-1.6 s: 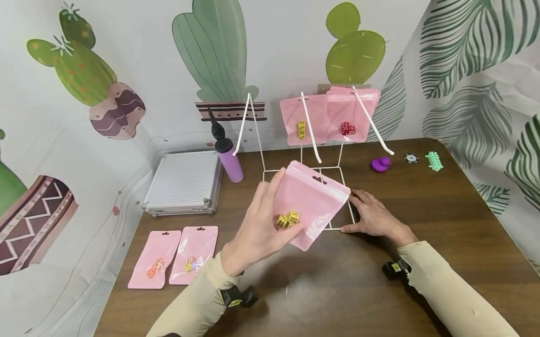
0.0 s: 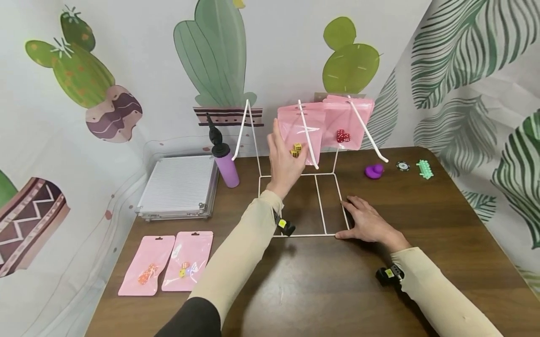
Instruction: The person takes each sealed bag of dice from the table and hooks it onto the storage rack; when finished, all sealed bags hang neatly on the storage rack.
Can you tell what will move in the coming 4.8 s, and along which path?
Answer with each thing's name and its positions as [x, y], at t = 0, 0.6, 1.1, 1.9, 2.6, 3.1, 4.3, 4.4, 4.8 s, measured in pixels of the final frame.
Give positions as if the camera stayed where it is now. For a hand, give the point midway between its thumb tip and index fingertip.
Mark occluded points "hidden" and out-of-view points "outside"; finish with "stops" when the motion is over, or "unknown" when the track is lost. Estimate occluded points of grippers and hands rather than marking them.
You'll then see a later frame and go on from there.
left hand: [293, 132] [293, 134] [289, 148] [246, 215] [199, 247] [190, 254] stops

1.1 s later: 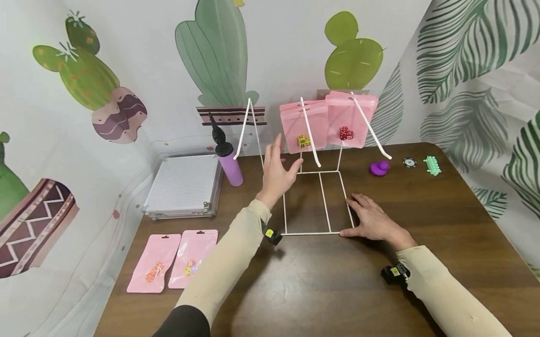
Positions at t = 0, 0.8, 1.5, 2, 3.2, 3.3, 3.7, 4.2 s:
pink bag of multicolored dice: [193, 257] [193, 257] [193, 257] [196, 256] [200, 257] [200, 257] [201, 257] [202, 251]
left hand: [292, 147] [249, 213] [203, 246] [194, 253] [194, 255] [194, 255] [195, 255] [196, 248]

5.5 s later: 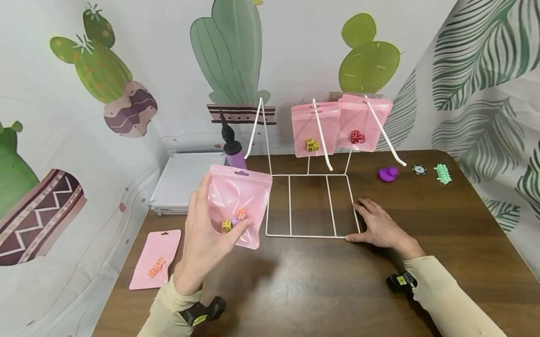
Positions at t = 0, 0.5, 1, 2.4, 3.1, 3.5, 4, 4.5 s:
pink bag of multicolored dice: [237, 204] [241, 191] [243, 191] [264, 133] [263, 131] stops
left hand: [232, 198] [237, 184] [239, 182] [258, 128] [258, 134] [253, 135] [231, 163] [190, 200]

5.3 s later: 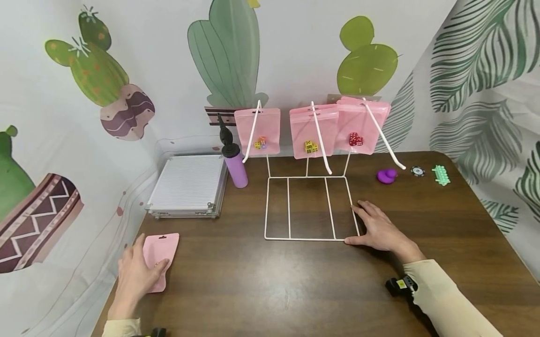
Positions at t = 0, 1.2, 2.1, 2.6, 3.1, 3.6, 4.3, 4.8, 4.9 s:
pink bag of orange dice: [158, 259] [159, 261] [162, 248] [188, 230] [213, 212] [228, 198] [238, 189] [243, 180] [246, 174]
left hand: [153, 248] [150, 255] [156, 239] [184, 220] [210, 203] [229, 189] [237, 179] [241, 170] [243, 164]

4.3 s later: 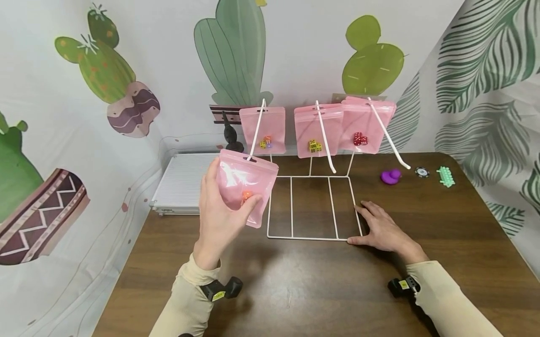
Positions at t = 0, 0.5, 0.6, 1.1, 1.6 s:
pink bag of orange dice: [245, 187] [249, 178] [252, 172] [263, 137] [263, 136]
left hand: [242, 177] [246, 168] [248, 162] [254, 131] [256, 132]

